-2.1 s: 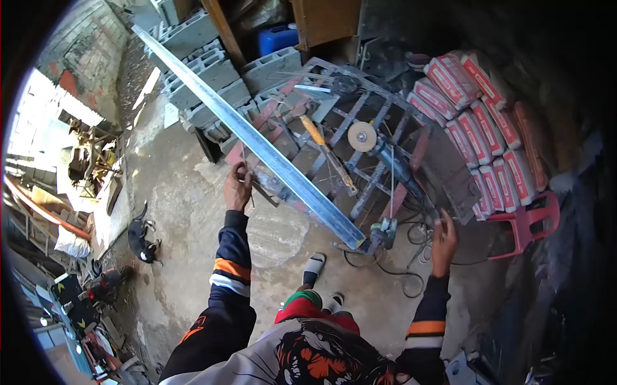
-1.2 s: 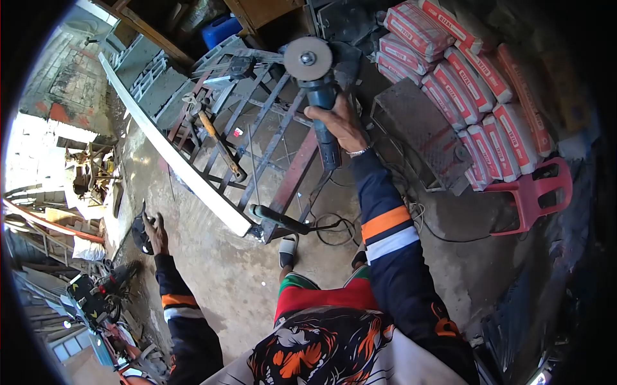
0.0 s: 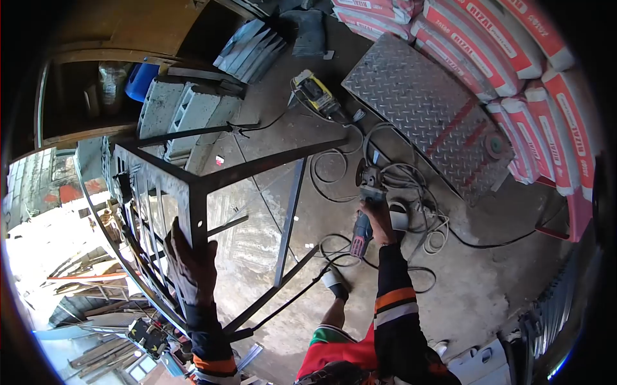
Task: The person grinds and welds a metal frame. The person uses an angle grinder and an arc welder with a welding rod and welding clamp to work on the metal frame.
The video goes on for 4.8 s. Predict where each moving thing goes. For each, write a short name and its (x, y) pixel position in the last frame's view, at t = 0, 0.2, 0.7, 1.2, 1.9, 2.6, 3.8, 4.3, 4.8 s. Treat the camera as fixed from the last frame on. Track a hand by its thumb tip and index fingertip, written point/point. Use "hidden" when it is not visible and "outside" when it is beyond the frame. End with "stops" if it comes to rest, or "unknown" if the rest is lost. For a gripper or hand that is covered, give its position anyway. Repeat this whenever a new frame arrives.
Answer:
blue angle grinder: (367, 204) (362, 194) (338, 178) (332, 172) (333, 168) (332, 171) (339, 134) (333, 132) (332, 132)
left hand: (209, 244)/(176, 220) (217, 250)/(176, 225) (201, 256)/(168, 233) (175, 254)/(149, 234) (172, 251)/(150, 233) (171, 253)/(158, 237) (203, 263)/(174, 246) (209, 264)/(177, 245) (213, 264)/(176, 248)
right hand: (359, 205)/(366, 194) (353, 193)/(366, 184) (329, 172)/(345, 174) (320, 170)/(338, 172) (321, 167)/(339, 169) (319, 172)/(336, 171) (330, 143)/(342, 133) (323, 145)/(338, 139) (324, 146)/(337, 137)

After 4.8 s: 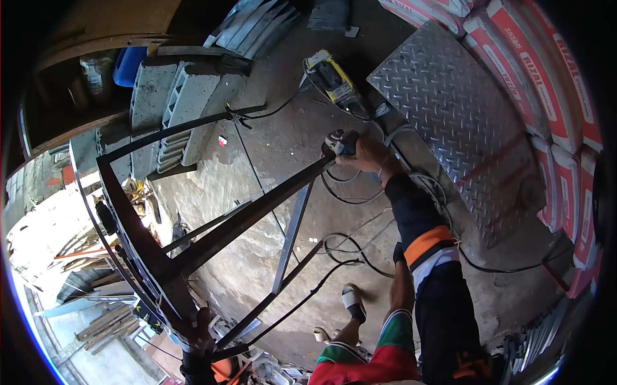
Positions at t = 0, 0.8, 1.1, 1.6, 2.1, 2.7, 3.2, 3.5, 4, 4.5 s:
blue angle grinder: (348, 145) (352, 149) (349, 144) (349, 145) (350, 148) (362, 194) (341, 196) (345, 196) (349, 340) (170, 363)
left hand: (205, 311)/(168, 292) (199, 309)/(163, 292) (197, 308)/(162, 291) (198, 306)/(162, 288) (201, 305)/(162, 287) (200, 303)/(158, 284) (203, 301)/(159, 282) (209, 301)/(163, 287) (219, 370)/(174, 356) (212, 380)/(177, 357)
right hand: (337, 164)/(354, 148) (342, 166)/(362, 153) (337, 162)/(356, 147) (337, 165)/(357, 148) (339, 166)/(358, 151) (350, 190)/(368, 182) (328, 193)/(350, 186) (330, 192)/(354, 183) (331, 337)/(353, 317) (167, 379)/(180, 353)

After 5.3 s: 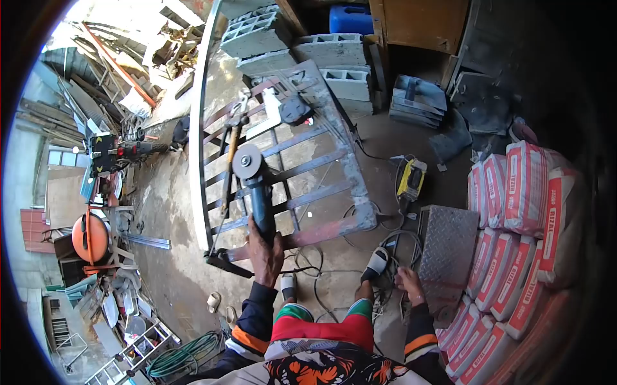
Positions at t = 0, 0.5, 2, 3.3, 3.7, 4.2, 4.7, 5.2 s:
blue angle grinder: (258, 197) (248, 210) (198, 173) (229, 169) (227, 169) (229, 167) (229, 169) (217, 169)
metal ground clamp: (355, 135) (355, 135) (406, 220) (384, 237) (388, 236) stops
left hand: (276, 236)/(250, 215) (269, 240)/(248, 231) (226, 267)/(216, 254) (250, 243)/(244, 228) (247, 244)/(242, 229) (247, 242)/(244, 231) (248, 252)/(246, 235) (235, 242)/(232, 232)
right hand: (399, 268)/(397, 270) (373, 155)/(370, 164) (415, 228)/(400, 228) (389, 245)/(382, 246) stops

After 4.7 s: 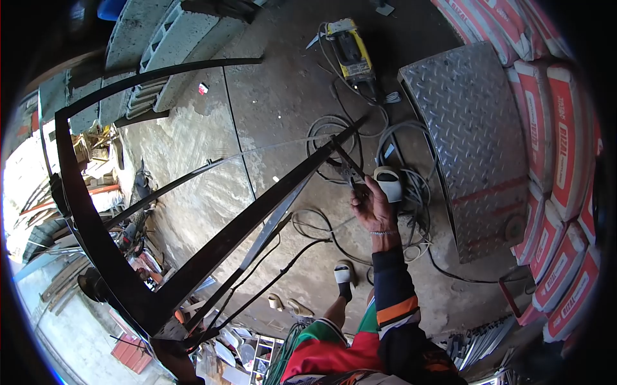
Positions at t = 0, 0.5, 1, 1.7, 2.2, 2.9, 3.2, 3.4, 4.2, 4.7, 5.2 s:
blue angle grinder: (96, 288) (97, 289) (139, 295) (119, 265) (115, 296) (121, 299) stops
teal welding clamp with electrode: (201, 339) (201, 339) (201, 339) (201, 339) (201, 339) (189, 334) (185, 333) (165, 345) (250, 359) (239, 358) (232, 354)
thin welding rod: hidden hidden hidden (108, 298) (108, 298) (108, 228) (101, 250) (117, 282) (169, 334) (170, 338) (166, 333)
left hand: (170, 340)/(155, 326) (155, 337)/(152, 324) (158, 331)/(158, 321) (166, 339)/(139, 317) (189, 377)/(145, 356) (122, 233)/(124, 227) (114, 252)/(116, 243) (131, 285)/(135, 279) (171, 336)/(172, 334) (169, 336)/(167, 335) (167, 331)/(164, 329)
right hand: (367, 175)/(358, 186) (370, 176)/(359, 188) (382, 221)/(378, 216) (289, 360)/(292, 355) (266, 357)/(270, 354) (205, 332)/(207, 330) (208, 333)/(211, 334) (190, 338)/(191, 339) (238, 366)/(253, 362) (217, 369)/(245, 361) (209, 365)/(238, 358)

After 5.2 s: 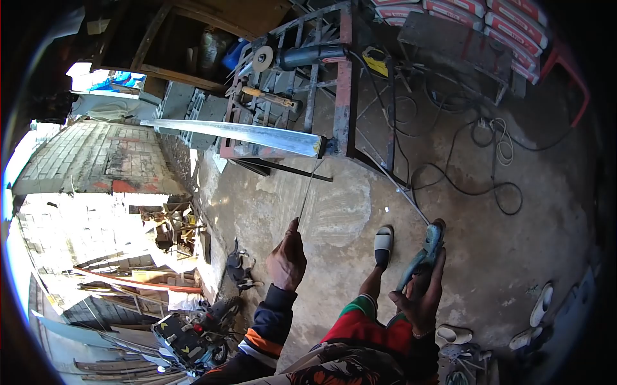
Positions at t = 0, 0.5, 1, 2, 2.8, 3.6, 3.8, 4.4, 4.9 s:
teal welding clamp with electrode: (424, 258) (409, 250) (371, 222) (366, 212) (387, 221) (377, 221) stops
right hand: (389, 297)/(438, 251) (378, 289)/(430, 244) (366, 278)/(401, 220) (368, 270)/(394, 208) (370, 268)/(412, 219) (357, 266)/(398, 219) stops

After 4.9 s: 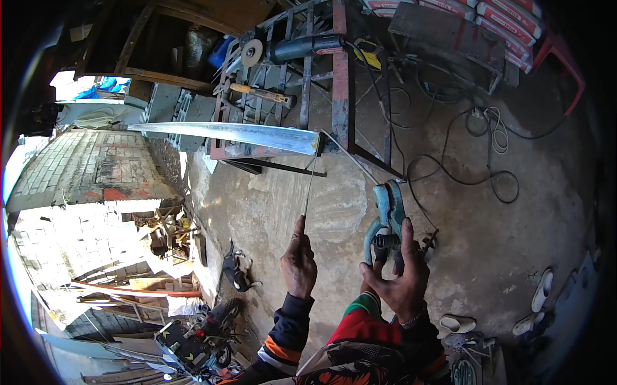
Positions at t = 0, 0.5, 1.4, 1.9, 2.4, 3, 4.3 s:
right hand: (365, 268)/(408, 218) (364, 267)/(408, 219) (365, 268)/(408, 218) (365, 269)/(408, 219) (366, 269)/(404, 222) (364, 269)/(401, 220) (378, 270)/(414, 214)

